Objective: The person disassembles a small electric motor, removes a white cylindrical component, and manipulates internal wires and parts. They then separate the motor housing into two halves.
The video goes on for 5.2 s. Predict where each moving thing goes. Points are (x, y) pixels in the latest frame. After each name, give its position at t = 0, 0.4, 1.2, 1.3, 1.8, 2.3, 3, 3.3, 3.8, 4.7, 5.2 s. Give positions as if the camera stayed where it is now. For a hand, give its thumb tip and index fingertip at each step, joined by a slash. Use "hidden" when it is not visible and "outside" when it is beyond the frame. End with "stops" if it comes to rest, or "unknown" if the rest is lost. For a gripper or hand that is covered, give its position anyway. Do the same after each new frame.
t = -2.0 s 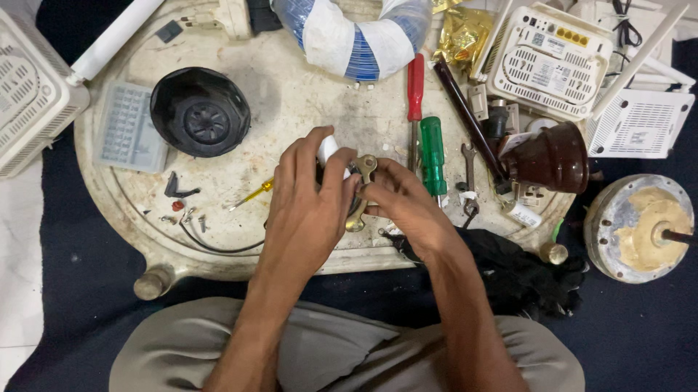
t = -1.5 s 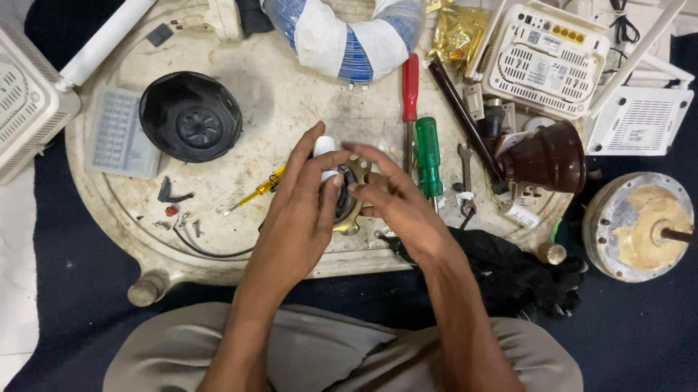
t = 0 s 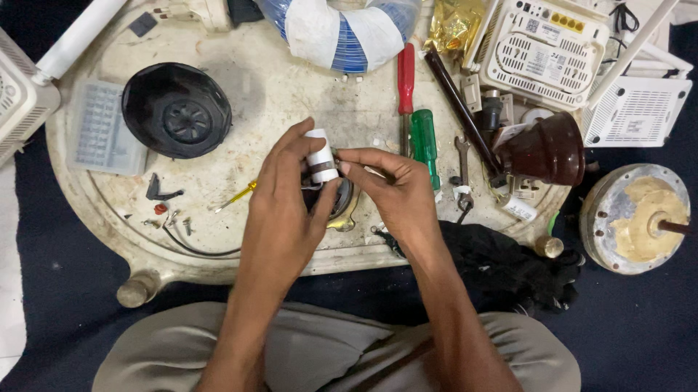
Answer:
white cylindrical capacitor: (320, 155) (320, 152) (318, 148) (317, 147) (329, 147) (319, 140) (311, 142) (312, 144) (313, 138) (330, 127) (358, 152)
metal band clamp: (323, 167) (323, 163) (321, 160) (319, 159) (334, 162) (324, 154) (314, 155) (319, 157) (319, 156) (320, 148) (347, 158)
left hand: (336, 180)/(316, 139) (336, 174)/(314, 141) (335, 174)/(307, 141) (332, 177)/(308, 140) (338, 175)/(325, 151) (333, 167)/(311, 142) (326, 168)/(299, 137) (332, 167)/(300, 131) (325, 168)/(305, 149) (328, 168)/(310, 128) (355, 189)/(342, 140)
right hand: (345, 170)/(340, 155) (346, 166)/(342, 151) (342, 170)/(336, 146) (342, 170)/(338, 150) (348, 165)/(343, 146) (343, 163)/(338, 144) (346, 170)/(340, 144) (345, 175)/(342, 147) (341, 173)/(334, 148) (347, 174)/(354, 122) (381, 155)/(370, 130)

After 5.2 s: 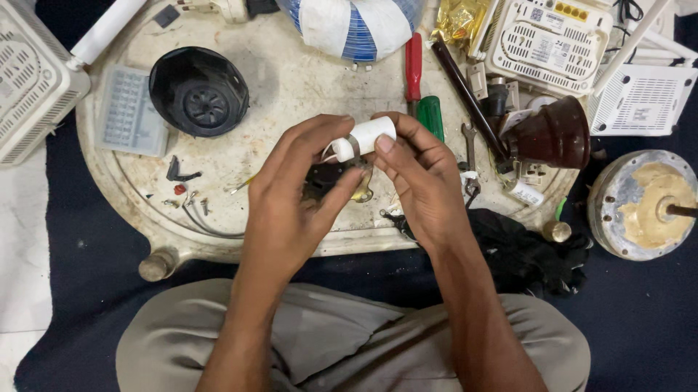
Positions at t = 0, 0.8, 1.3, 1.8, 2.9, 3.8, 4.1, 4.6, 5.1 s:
white cylindrical capacitor: (365, 138) (356, 148) (345, 155) (329, 176) hidden (198, 187) stops
motor body with brass flange: (333, 176) (333, 176) (333, 176) (333, 176) (333, 176) (333, 176) (333, 176) (333, 176) (352, 158)
metal band clamp: (354, 145) (348, 151) (336, 159) (352, 167) (311, 210) (375, 207) hidden hidden hidden
left hand: (361, 170)/(348, 121) (348, 205)/(340, 126) (340, 189)/(328, 133) (341, 201)/(338, 135) (221, 190)/(233, 174) (368, 224)/(369, 200) (361, 215)/(368, 198) (341, 205)/(329, 197) (317, 165)/(310, 133)
right hand: (387, 140)/(377, 118) (380, 140)/(367, 130) (371, 147)/(361, 138) (346, 179)/(334, 149) (311, 229)/(302, 194) (387, 205)/(383, 198) (401, 177)/(402, 173) (400, 145)/(395, 140) (348, 188)/(375, 121)

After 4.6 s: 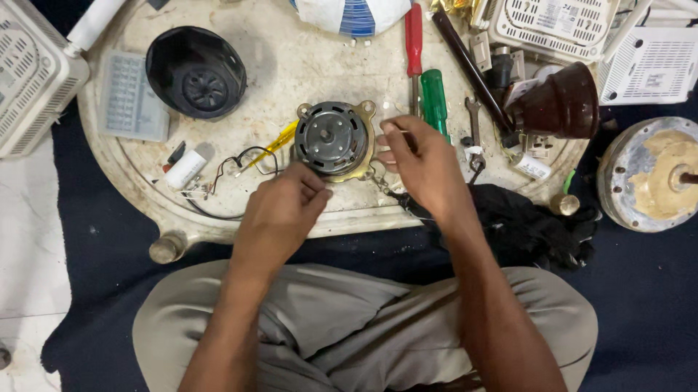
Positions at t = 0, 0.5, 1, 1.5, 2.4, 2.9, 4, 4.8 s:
motor body with brass flange: (334, 140) (332, 142) (337, 148) (342, 149) (348, 139) (355, 143) (386, 136) (374, 138)
black motor housing half: hidden hidden hidden hidden hidden (316, 147) (364, 140) (349, 152)
long motor bolt: hidden hidden hidden hidden hidden hidden (328, 120) (302, 167)
long motor bolt: hidden hidden hidden hidden hidden hidden (322, 176) (307, 172)
left hand: (328, 191)/(316, 184) (302, 151)/(295, 117) (302, 151)/(308, 124) (295, 151)/(304, 133) (295, 139)/(308, 144) (309, 142)/(320, 138) (303, 177)/(305, 178) (298, 175)/(296, 155)
right hand: (388, 131)/(384, 125) (335, 174)/(362, 105) (322, 192)/(364, 105) (323, 188)/(360, 109) (332, 181)/(372, 97) (331, 178)/(375, 108) (395, 127)/(375, 128) (384, 138)/(369, 133)

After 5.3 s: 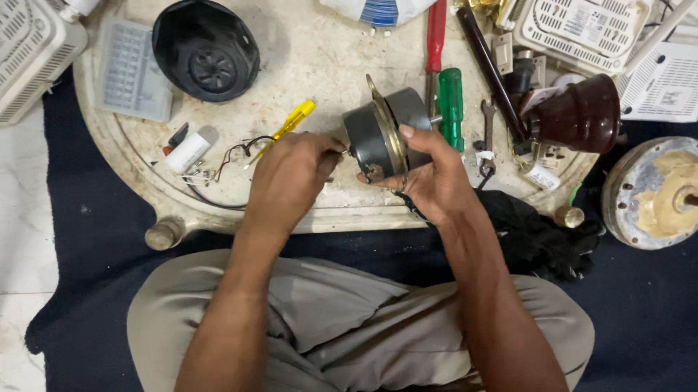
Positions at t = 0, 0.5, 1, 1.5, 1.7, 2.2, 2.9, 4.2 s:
motor body with brass flange: (400, 128) (406, 124) (400, 128) (399, 134) (403, 140) (408, 137) (414, 131) (420, 128)
black motor housing half: (368, 143) (372, 133) (366, 137) (364, 141) (370, 145) (376, 141) (345, 135) (311, 96)
long motor bolt: (316, 164) (317, 178) stops
left hand: (334, 158)/(334, 146) (304, 141)/(303, 131) (389, 187)/(359, 91) (381, 189)/(364, 91) (382, 192)/(377, 97) (384, 188)/(360, 90) (370, 179)/(333, 78) (288, 95)/(312, 97)
right hand: (408, 127)/(375, 124) (420, 119)/(385, 110) (417, 115)/(383, 118) (416, 112)/(384, 112) (426, 114)/(382, 111) (438, 111)/(385, 105) (469, 112)/(392, 104) (475, 116)/(407, 100)

